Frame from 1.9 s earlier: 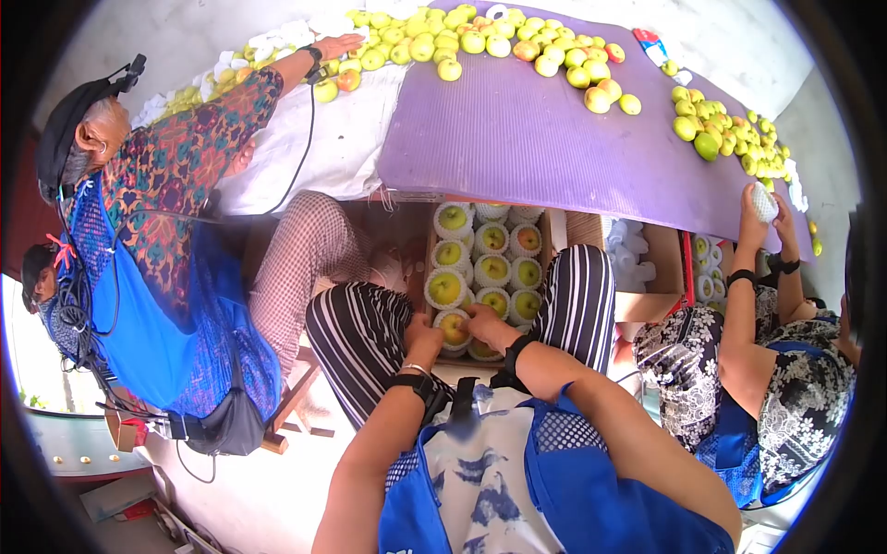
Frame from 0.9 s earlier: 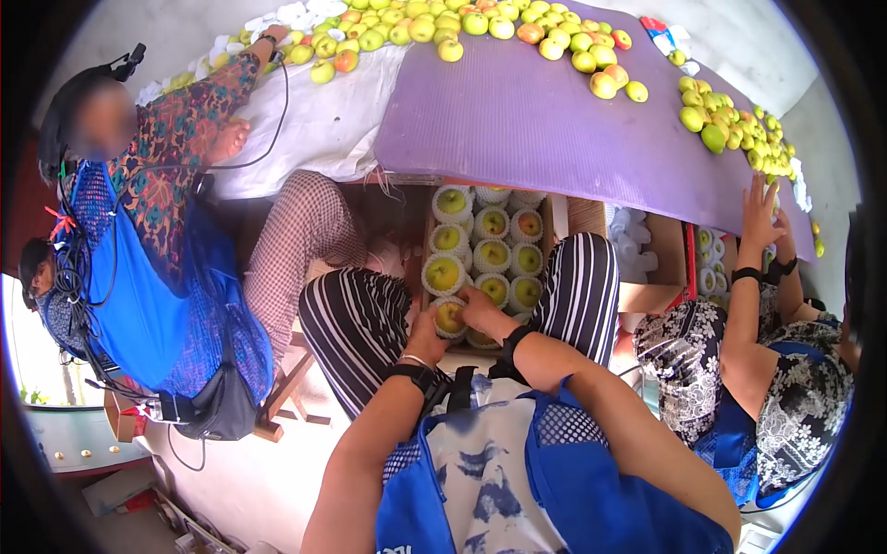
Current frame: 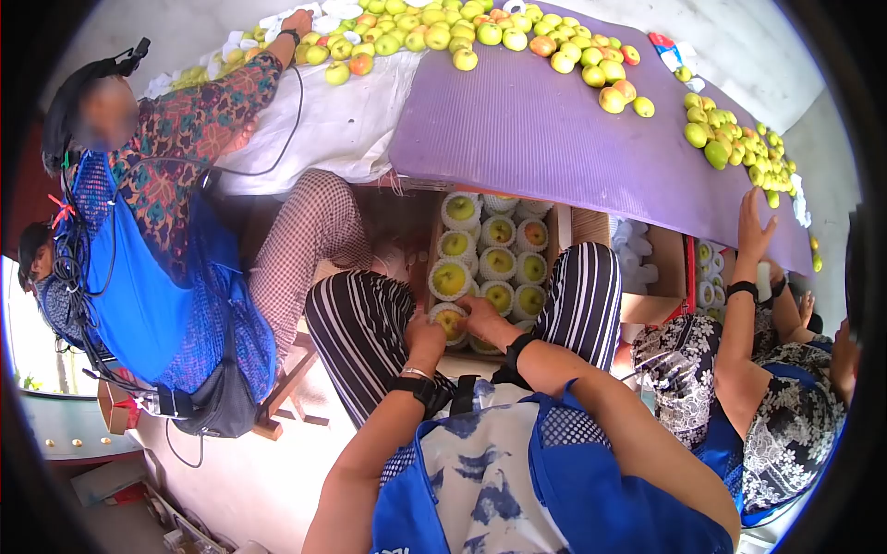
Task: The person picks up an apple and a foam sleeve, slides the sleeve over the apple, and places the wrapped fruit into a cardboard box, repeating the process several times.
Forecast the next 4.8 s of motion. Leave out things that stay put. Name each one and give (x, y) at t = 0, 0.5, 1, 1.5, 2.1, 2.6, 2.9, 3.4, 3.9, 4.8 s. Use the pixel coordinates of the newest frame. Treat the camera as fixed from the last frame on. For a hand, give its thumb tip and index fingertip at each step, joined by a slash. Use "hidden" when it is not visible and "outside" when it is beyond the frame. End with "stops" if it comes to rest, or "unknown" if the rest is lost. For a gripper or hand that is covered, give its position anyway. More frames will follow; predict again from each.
white foam net sleeve: hidden hidden hidden hidden hidden hidden hidden (651, 281) (497, 100) (476, 124)
left hand: (437, 323)/(431, 315) (431, 316)/(426, 307) (430, 301)/(420, 295) (407, 212)/(415, 213) (486, 93)/(494, 97) (500, 120)/(508, 124) (502, 121)/(511, 124) (452, 103)/(460, 104) (458, 108)/(466, 107) (447, 113)/(462, 108)
right hand: (456, 325)/(455, 306) (456, 320)/(460, 303) (458, 311)/(467, 302) (601, 236)/(592, 242) (649, 228)/(647, 234) (774, 216)/(754, 184) (774, 215)/(760, 197) (656, 281)/(654, 276) (507, 103)/(504, 94) (503, 126)/(492, 114)

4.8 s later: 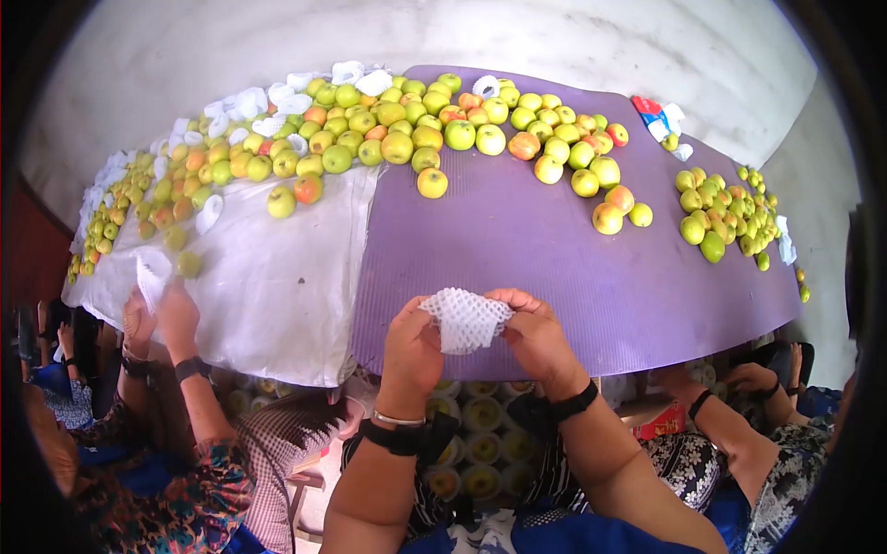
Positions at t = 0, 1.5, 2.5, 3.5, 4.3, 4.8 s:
white foam net sleeve: (464, 320) (458, 330) (506, 369) (467, 333) (430, 309) (419, 305)
yellow apple with orange blush: (607, 219) (607, 219) (607, 219) (607, 219) (607, 219) (613, 240)
left hand: (425, 307)/(445, 297) (448, 305)/(450, 294) (571, 409)/(550, 418) (421, 309)/(435, 296) (386, 304)/(393, 299) (375, 301)/(384, 296)
right hand: (499, 317)/(485, 299) (453, 376)/(464, 300) (467, 352)/(495, 360) (468, 339)/(482, 337) (573, 245)/(594, 212) (604, 239)/(618, 223)

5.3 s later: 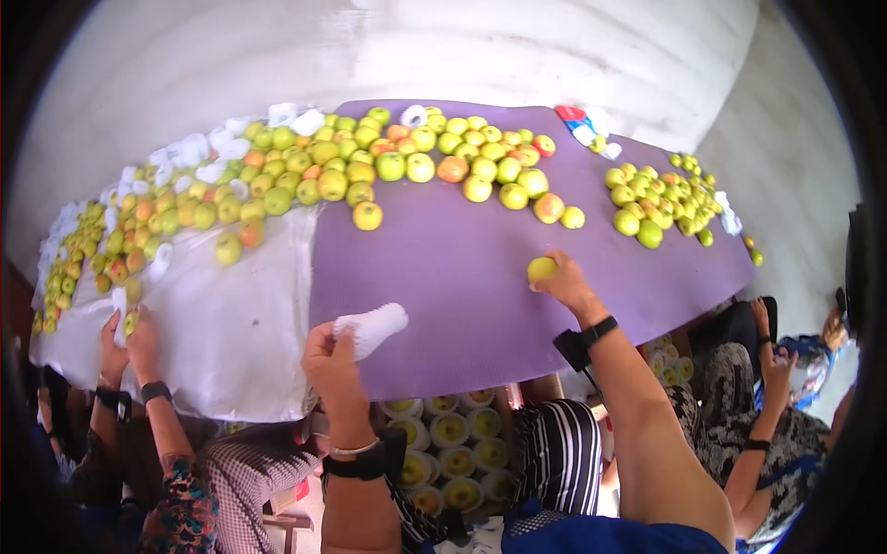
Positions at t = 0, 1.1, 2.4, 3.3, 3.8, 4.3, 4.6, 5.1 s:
white foam net sleeve: (370, 328) (395, 316) (424, 309) (414, 309) (414, 309) (416, 309) (405, 308) (409, 312)
yellow apple with orange blush: (542, 271) (431, 334) (432, 322) (420, 327) stops
left hand: (345, 328)/(343, 325) (395, 335)/(390, 331) (406, 333)/(405, 314) (397, 333)/(405, 319) (390, 335)/(412, 313) (392, 341)/(416, 314) (385, 334)/(411, 308) (393, 334)/(410, 313)
right hand: (531, 285)/(538, 260) (445, 349)/(417, 328) (439, 345)/(443, 300) (432, 350)/(438, 314) (445, 337)/(444, 330) (438, 349)/(437, 343) stops

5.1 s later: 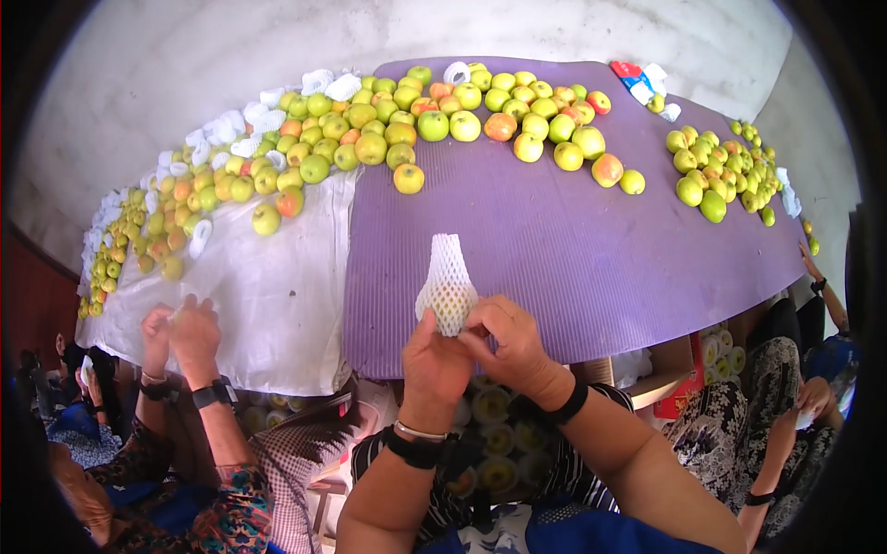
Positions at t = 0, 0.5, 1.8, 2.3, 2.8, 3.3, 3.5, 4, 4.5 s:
white foam net sleeve: (446, 287) (476, 305) (476, 311) (469, 296) (446, 305) (470, 311) (485, 324) (486, 314) (440, 320)
yellow apple with orange blush: (448, 306) (466, 317) (475, 319) (471, 302) (449, 306) (476, 315) (495, 323) (491, 309) (439, 317)
left hand: (427, 312)/(449, 287) (457, 321)/(447, 292) (476, 323)/(463, 292) (439, 317)/(452, 289) (414, 315)/(433, 283) (451, 319)/(457, 289) (473, 329)/(475, 295) (456, 322)/(468, 288) (422, 320)/(452, 298)
right hand: (475, 325)/(478, 317) (506, 291)/(516, 270) (495, 306)/(489, 291) (466, 338)/(463, 324) (474, 333)/(480, 323) (495, 308)/(494, 278) (503, 296)/(503, 285) (514, 277)/(502, 290) (486, 303)/(481, 294)

